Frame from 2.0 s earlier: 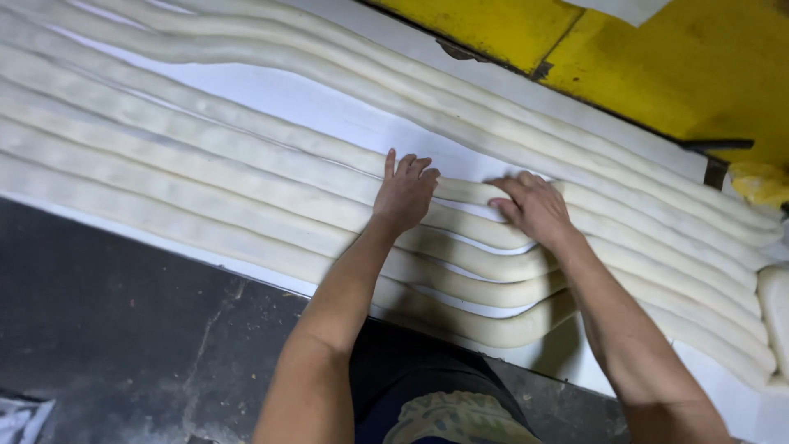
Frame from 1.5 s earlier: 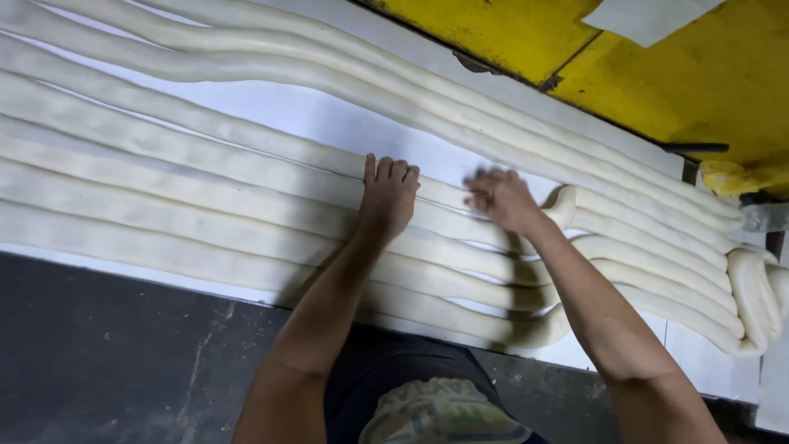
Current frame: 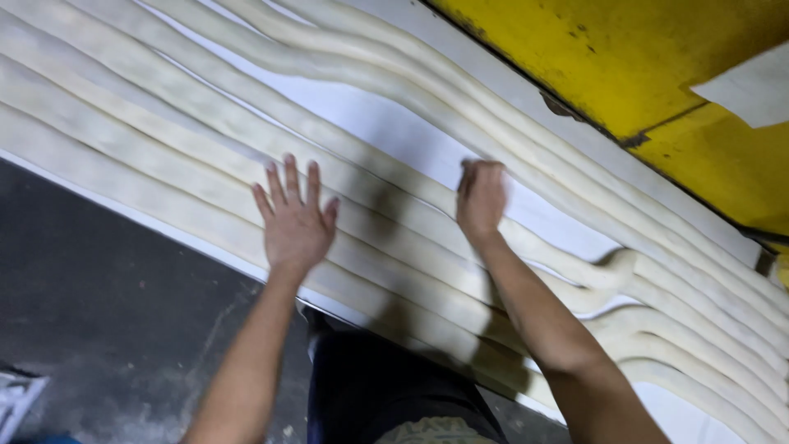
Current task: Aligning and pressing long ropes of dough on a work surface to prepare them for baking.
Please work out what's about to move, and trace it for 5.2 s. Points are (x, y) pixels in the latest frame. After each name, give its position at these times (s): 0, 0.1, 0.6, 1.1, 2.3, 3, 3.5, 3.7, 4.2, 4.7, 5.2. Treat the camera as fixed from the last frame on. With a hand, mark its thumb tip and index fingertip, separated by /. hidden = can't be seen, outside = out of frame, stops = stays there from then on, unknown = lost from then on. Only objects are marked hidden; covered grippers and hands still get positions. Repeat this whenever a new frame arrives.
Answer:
long pale dough rope: (429, 111) (423, 107) (412, 96) (405, 91) (375, 89) (385, 91) (386, 91) (362, 82) (311, 58) (298, 60) (285, 57)
left hand: (337, 203)/(314, 166) (333, 204)/(309, 166) (323, 206)/(300, 162) (295, 178)/(278, 141) (224, 119)/(218, 73) (229, 120)/(222, 75) (228, 124)/(219, 77) (223, 118)/(210, 71) (141, 70)/(126, 19) (142, 73)/(130, 24) (84, 66)/(57, 16)
right hand: (467, 176)/(468, 168) (461, 178)/(461, 174) (438, 153)/(438, 151) (400, 123)/(400, 105) (344, 98)/(342, 93) (281, 75)/(276, 65) (384, 130)/(383, 119) (314, 75)/(315, 55) (224, 18)/outside (179, 4)/outside outside

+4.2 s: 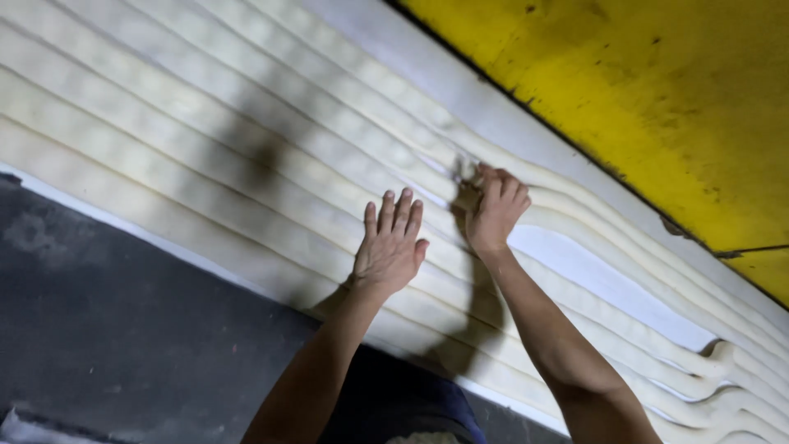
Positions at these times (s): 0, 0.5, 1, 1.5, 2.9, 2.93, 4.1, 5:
long pale dough rope: (524, 213) (509, 215) (502, 215) (511, 216) (546, 226) (549, 226) (542, 256) (568, 268)
left hand: (427, 243)/(419, 204) (426, 245)/(417, 205) (389, 244)/(373, 205) (390, 245)/(374, 205) (455, 197)/(465, 174) (463, 202)/(474, 177) (520, 243)/(531, 223) (561, 265)/(563, 252)
right hand: (478, 194)/(481, 167) (441, 181)/(440, 165) (422, 163)/(415, 124) (385, 149)/(380, 127) (486, 228)/(490, 208) (487, 227)/(489, 207) (530, 257)/(530, 236) (564, 276)/(562, 252)

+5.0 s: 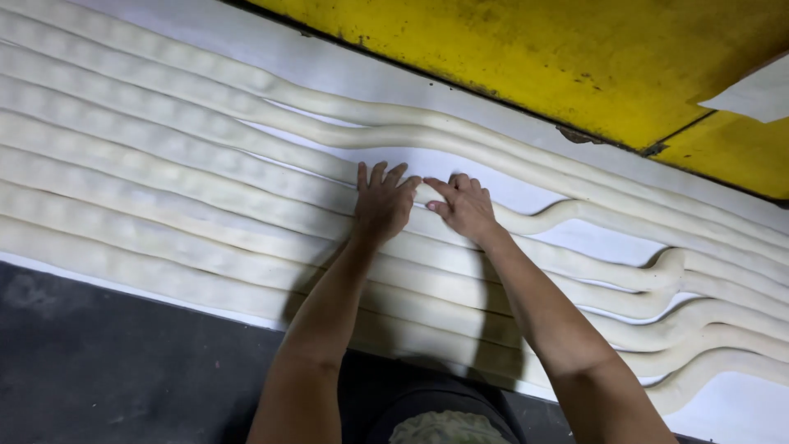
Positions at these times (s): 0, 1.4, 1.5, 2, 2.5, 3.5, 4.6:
left hand: (413, 194)/(417, 181) (474, 211)/(473, 199) (471, 209)/(470, 198) (503, 225)/(502, 208) (544, 231)/(539, 216) (573, 247)/(576, 230) (428, 245)/(411, 219)
right hand: (429, 206)/(427, 182) (497, 225)/(495, 202) (499, 224)/(494, 203) (539, 239)/(536, 219) (617, 255)/(628, 233) (600, 253)/(595, 235) (576, 205)/(577, 202)

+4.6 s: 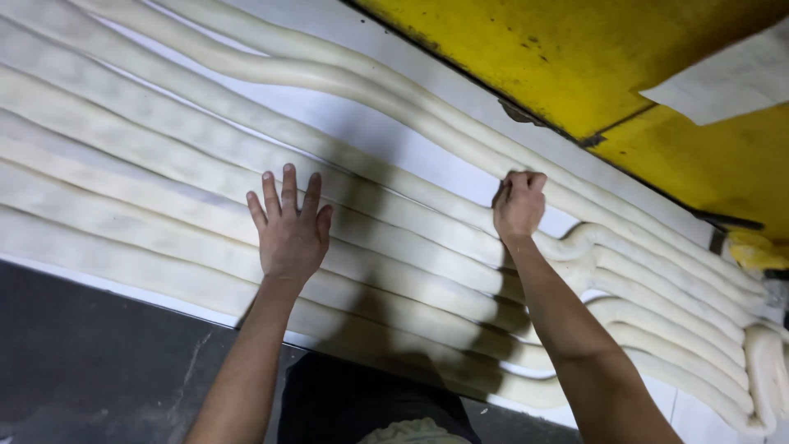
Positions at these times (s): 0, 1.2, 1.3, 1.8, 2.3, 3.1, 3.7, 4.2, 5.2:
long pale dough rope: (397, 109) (379, 97) (377, 92) (370, 94) (363, 90) (339, 90) (331, 97) (313, 90) (332, 94)
left hand: (331, 209)/(316, 178) (341, 211)/(316, 172) (337, 207)/(313, 170) (229, 191)/(211, 148) (230, 186)/(218, 148) (196, 181)/(192, 148) (144, 160)/(135, 120) (142, 161)/(130, 120) (138, 163)/(135, 126)
right hand: (508, 186)/(508, 183) (420, 152)/(425, 158) (422, 149)/(422, 153) (397, 134)/(398, 133) (361, 133)/(354, 125) (300, 70)/(289, 59) (238, 80)/(221, 52) (149, 12)/outside outside

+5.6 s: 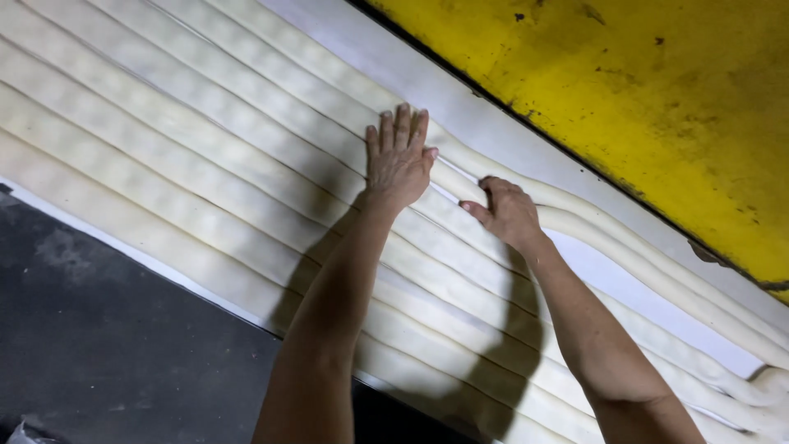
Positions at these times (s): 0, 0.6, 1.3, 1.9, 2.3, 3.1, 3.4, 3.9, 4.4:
long pale dough rope: (545, 218) (536, 221) (531, 229) (529, 231) (526, 237) (526, 239) (530, 240) (516, 234) (528, 237)
left hand: (435, 150)/(422, 114) (463, 174)/(463, 146) (508, 220)/(508, 205) (517, 222)/(519, 204) (564, 246)/(567, 224) (564, 254)/(566, 241) (571, 254)/(569, 241) (627, 292)/(630, 277) (664, 309)/(659, 293)
right hand: (463, 204)/(480, 188) (479, 208)/(481, 184) (560, 267)/(576, 243) (548, 254)/(550, 228) (571, 266)/(572, 244) (607, 286)/(607, 258) (603, 286)/(602, 259) (631, 301)/(631, 279) (761, 367)/(760, 350)

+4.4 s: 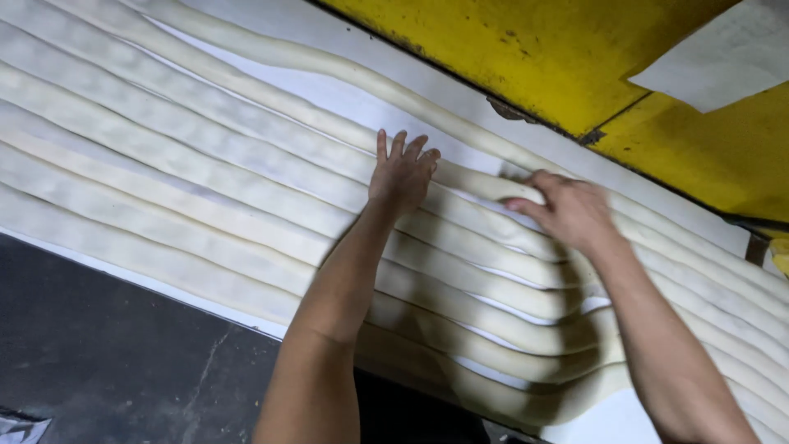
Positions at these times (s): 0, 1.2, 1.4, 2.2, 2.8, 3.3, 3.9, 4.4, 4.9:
long pale dough rope: (383, 89) (383, 89) (383, 89) (394, 91) (392, 86) (380, 81) (394, 90) stops
left hand: (433, 167)/(436, 154) (498, 197)/(503, 181) (501, 199)/(502, 185) (370, 176)/(365, 149) (265, 203)/(247, 171) (261, 204)/(243, 173) (270, 203)/(246, 171) (277, 210)/(258, 175) (201, 181)/(193, 144)
right hand: (512, 205)/(525, 192) (515, 212)/(521, 189) (554, 217)/(575, 206) (521, 137)/(530, 119) (498, 148)/(499, 124) (464, 139)/(465, 107) (406, 117)/(398, 92) (356, 81)/(362, 90) (348, 91)/(344, 84)

